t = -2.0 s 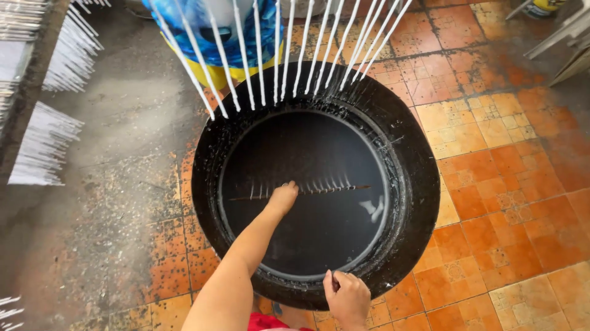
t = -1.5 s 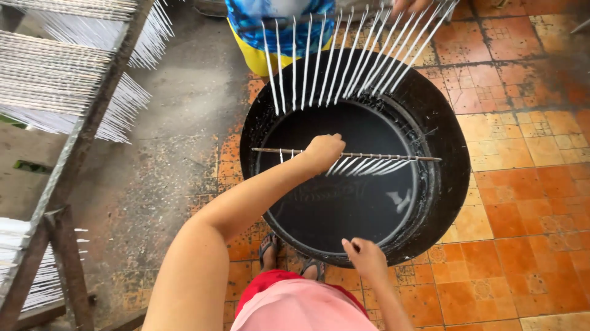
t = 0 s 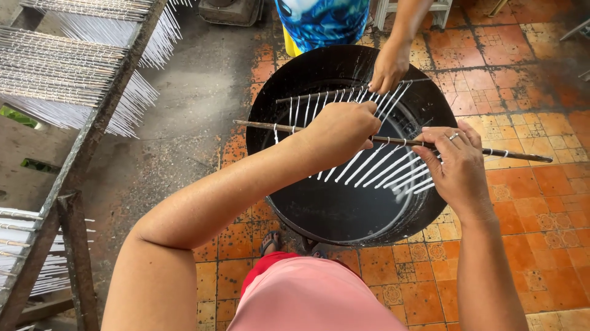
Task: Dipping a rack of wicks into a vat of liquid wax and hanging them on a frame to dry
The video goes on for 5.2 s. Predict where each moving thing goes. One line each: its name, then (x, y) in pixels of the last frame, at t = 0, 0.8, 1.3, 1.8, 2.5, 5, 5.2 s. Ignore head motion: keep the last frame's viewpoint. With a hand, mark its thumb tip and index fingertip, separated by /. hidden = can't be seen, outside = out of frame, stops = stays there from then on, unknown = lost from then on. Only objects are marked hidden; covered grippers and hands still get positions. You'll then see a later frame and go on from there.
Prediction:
wooden rod with hanging white wicks: (387, 140) (356, 131) (335, 143) (331, 150) (359, 128) outside outside
left hand: (370, 148)/(362, 140) (342, 136)/(342, 130) (326, 147)/(324, 145) (326, 155)/(325, 152) (348, 132)/(344, 130) outside outside
right hand: (414, 149)/(419, 140) (370, 211)/(363, 210) (361, 209)/(359, 206) (359, 208)/(357, 206) (358, 214)/(357, 212) unknown

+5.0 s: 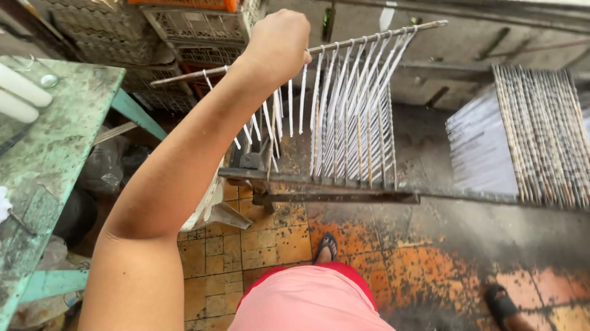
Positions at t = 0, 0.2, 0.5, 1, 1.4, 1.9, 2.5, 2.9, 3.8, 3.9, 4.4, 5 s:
wooden rod with hanging white wicks: (302, 52) (284, 37) (281, 37) (281, 80) (285, 114) (286, 115) (287, 111) (287, 111) (287, 111) (287, 111) (287, 111) hidden
wooden rod with hanging white wicks: (313, 124) (313, 124) (313, 124) (313, 124) (313, 124) (313, 124) (316, 121) (312, 114) (370, 92) (398, 144) outside outside
left hand: (307, 58)/(290, 59) (298, 35)/(288, 34) (285, 31)/(286, 25) (286, 86)/(283, 86) (287, 114)/(282, 115) (287, 118)/(282, 116) (322, 125)/(314, 127) (312, 117)/(310, 119) (352, 94)/(347, 95) (374, 144)/(377, 147) outside outside

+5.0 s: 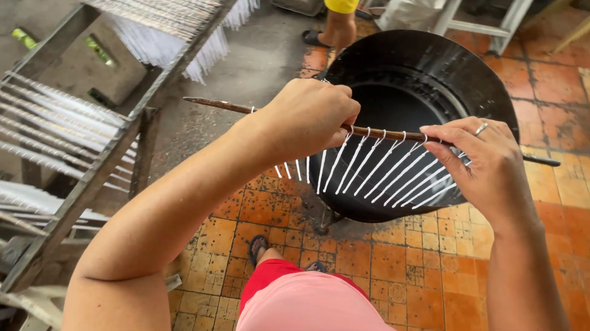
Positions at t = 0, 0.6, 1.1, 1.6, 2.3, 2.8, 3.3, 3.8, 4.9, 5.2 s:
wooden rod with hanging white wicks: (369, 132) (459, 70) (423, 76) (388, 140) (380, 145) (422, 93) (464, 74) (468, 74) (379, 138) (374, 142)
left hand: (339, 130)/(339, 132) (435, 71)/(426, 68) (410, 76)/(406, 73) (379, 137)/(376, 136) (368, 140)/(370, 141) (412, 93)/(410, 89) (449, 72)/(447, 69) (458, 72)/(457, 67) (371, 136)/(369, 136) (368, 142)/(367, 141)
right hand: (427, 145)/(425, 131) (521, 88)/(544, 66) (414, 173)/(418, 166) (421, 169)/(419, 167) (423, 169)/(419, 167) (462, 133)/(467, 125) (508, 88)/(511, 82) (509, 84)/(514, 82) (421, 172)/(427, 166) (421, 170)/(426, 166)

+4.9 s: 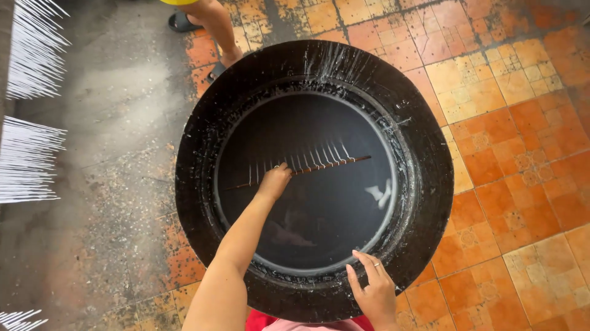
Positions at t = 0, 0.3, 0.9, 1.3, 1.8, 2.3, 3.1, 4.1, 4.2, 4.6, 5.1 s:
wooden rod with hanging white wicks: (300, 172) (298, 173) (299, 154) (323, 214) (345, 273) (314, 192) (300, 173) (325, 188) (333, 211) (347, 257) (339, 240)
left hand: (289, 176)/(287, 177) (290, 178)/(288, 177) (293, 160)/(288, 160) (308, 216)/(305, 211) (324, 267)/(313, 275) (304, 198)/(297, 199) (285, 179)/(290, 176) (304, 194)/(300, 191) (309, 214)/(306, 211) (319, 274)/(317, 268) (321, 246)/(318, 236)
right hand: (349, 269)/(354, 254) (348, 266)/(352, 255) (347, 269)/(347, 254) (412, 225)/(414, 202) (426, 289)/(419, 274) (402, 276)/(405, 261) (348, 273)/(351, 266) (393, 221)/(406, 198) (391, 226)/(407, 197) (395, 252)/(401, 240) (385, 259)/(400, 234)

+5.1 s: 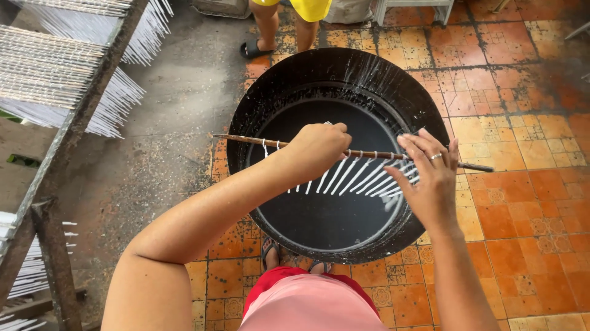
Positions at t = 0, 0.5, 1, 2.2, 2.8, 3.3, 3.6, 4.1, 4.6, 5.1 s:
wooden rod with hanging white wicks: (353, 153) (333, 112) (321, 145) (353, 149) (370, 141) (367, 161) (364, 166) (357, 177) (331, 162) (324, 123)
left hand: (339, 155)/(338, 148) (320, 114)/(322, 114) (309, 148)/(314, 146) (338, 150)/(337, 149) (350, 142)/(347, 137) (348, 160)/(346, 156) (347, 174)/(343, 165) (344, 181)/(341, 175) (331, 166)/(325, 163) (317, 124)/(318, 126)
right hand: (385, 166)/(398, 144) (349, 226)/(355, 214) (351, 217)/(356, 214) (396, 162)/(400, 143) (406, 146)/(393, 134) (400, 164)/(388, 151) (397, 171)/(383, 160) (387, 183)/(381, 163) (340, 237)/(342, 243) (340, 226)/(343, 231)

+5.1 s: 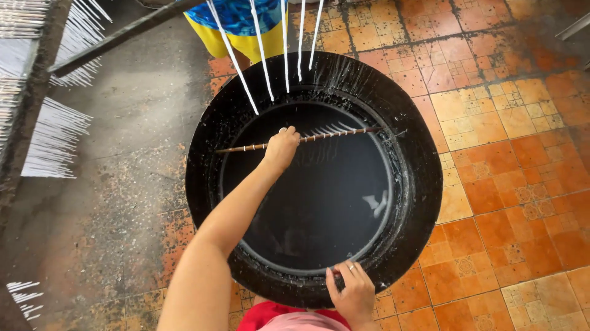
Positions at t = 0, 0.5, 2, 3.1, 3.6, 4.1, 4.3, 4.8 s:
wooden rod with hanging white wicks: (300, 140) (293, 156) (347, 217) outside outside outside outside outside
left hand: (292, 141)/(293, 144) (285, 159)/(289, 158) (320, 222)/(313, 238) outside outside outside outside outside
right hand: (330, 270)/(333, 276) (333, 264)/(334, 274) (327, 303)/(328, 300) unknown

